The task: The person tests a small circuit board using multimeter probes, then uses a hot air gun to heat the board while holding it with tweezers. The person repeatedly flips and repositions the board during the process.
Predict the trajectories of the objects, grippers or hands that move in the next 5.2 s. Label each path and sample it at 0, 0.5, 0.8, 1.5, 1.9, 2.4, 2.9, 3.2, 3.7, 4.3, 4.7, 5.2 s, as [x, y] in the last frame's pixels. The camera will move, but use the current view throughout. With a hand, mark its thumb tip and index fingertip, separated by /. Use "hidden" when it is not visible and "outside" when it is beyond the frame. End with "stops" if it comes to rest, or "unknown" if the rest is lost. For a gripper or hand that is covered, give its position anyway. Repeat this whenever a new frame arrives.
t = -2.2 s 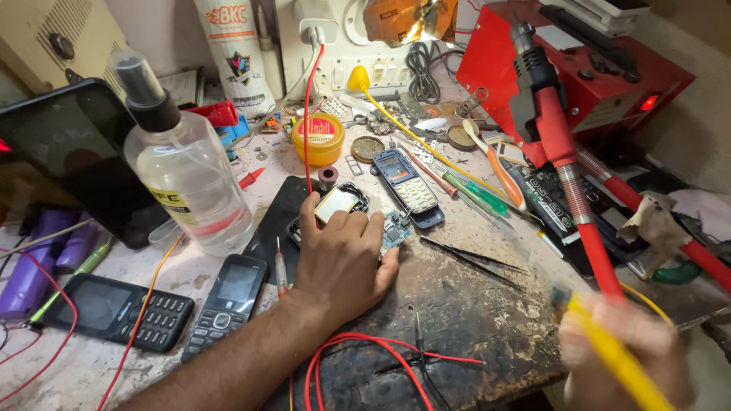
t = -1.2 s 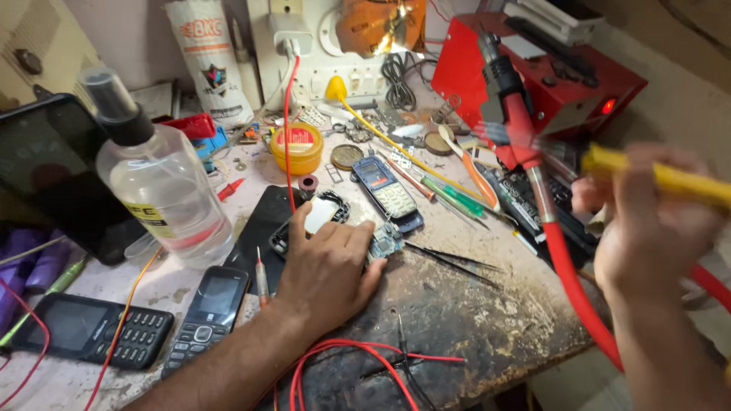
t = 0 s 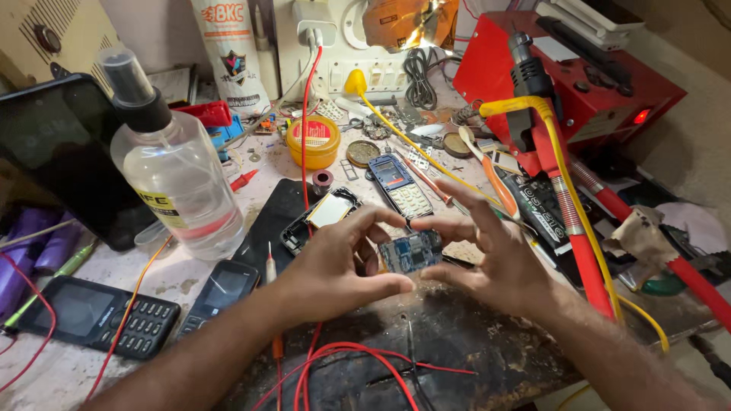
small blue circuit board: [409, 252] [407, 267] [408, 266] [408, 267] [406, 272] [402, 222] [410, 241] [414, 258] [408, 239] [375, 218] [390, 236] [398, 247]
black tweezers: [459, 261] [459, 261] [459, 261] [476, 237] [460, 246] [476, 239] [499, 229] [498, 237] [500, 254] [508, 242] stops
white keypad dome sheet: hidden hidden hidden hidden hidden [407, 215] [415, 238] [417, 256] [411, 231] [377, 213] [392, 230] [399, 240]
left hand: [402, 281]/[399, 229] [378, 261]/[379, 254] [386, 256]/[383, 247] [395, 294]/[396, 250] [398, 299]/[399, 225] [378, 224]/[390, 207] [386, 238]/[404, 240] [391, 251]/[405, 258] [385, 240]/[412, 209] [381, 234]/[387, 203] [394, 251]/[400, 219] [395, 281]/[419, 222]
right hand: [425, 280]/[440, 182] [420, 290]/[425, 201] [430, 287]/[433, 211] [483, 249]/[479, 227] [475, 265]/[468, 241] [462, 266]/[450, 242] [439, 246]/[443, 214] [445, 245]/[436, 241] [437, 246]/[445, 224] [486, 243]/[493, 231] [470, 267]/[469, 250] [408, 250]/[409, 233]

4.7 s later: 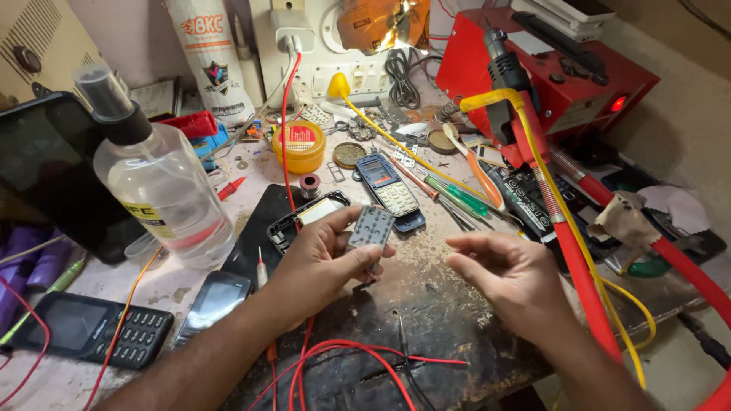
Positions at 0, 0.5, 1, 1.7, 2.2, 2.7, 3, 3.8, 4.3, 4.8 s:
small blue circuit board: [370, 233] [376, 243] [377, 233] [382, 238] [389, 240] [379, 238] [381, 235] [383, 236] [387, 251] [397, 255]
white keypad dome sheet: [372, 227] [379, 236] [379, 227] hidden hidden [379, 230] [381, 226] hidden hidden [479, 200]
left hand: [374, 248]/[380, 216] [376, 276]/[397, 217] [370, 245]/[382, 201] [378, 257]/[378, 206] [386, 265]/[391, 209] [378, 251]/[388, 209] [380, 250]/[388, 206] [367, 232]/[390, 196] [366, 230]/[398, 211] [377, 237]/[402, 243]
right hand: [449, 258]/[449, 242] [386, 245]/[385, 228] [390, 253]/[387, 237] [395, 258]/[393, 240] [400, 259]/[405, 250] [393, 257]/[392, 246] [387, 262]/[385, 246] [486, 195]/[490, 192] [436, 225]/[426, 194] [421, 237]/[414, 234]

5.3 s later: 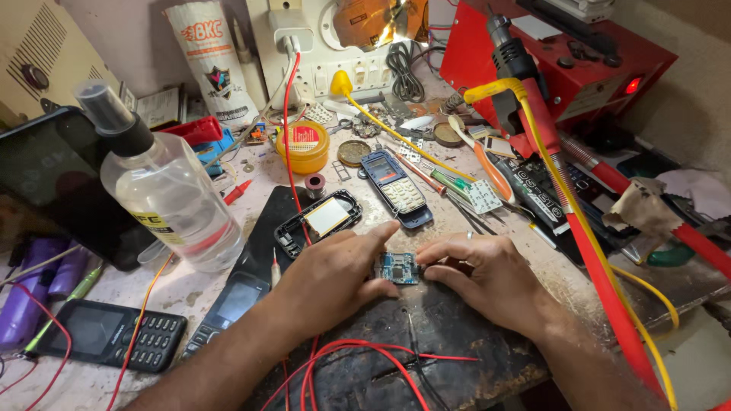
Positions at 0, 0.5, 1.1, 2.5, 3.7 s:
red hot air gun: [530, 100] [530, 100] [529, 96] [678, 147] [674, 153]
left hand: [398, 298]/[393, 223] [400, 291]/[394, 223] [394, 290]/[396, 229] [464, 220]/[474, 212] [356, 149]/[315, 111]
right hand: [430, 273]/[421, 258] [652, 137]/[647, 126] [569, 123]/[508, 134] [683, 184]/[710, 154] [683, 183]/[695, 160]

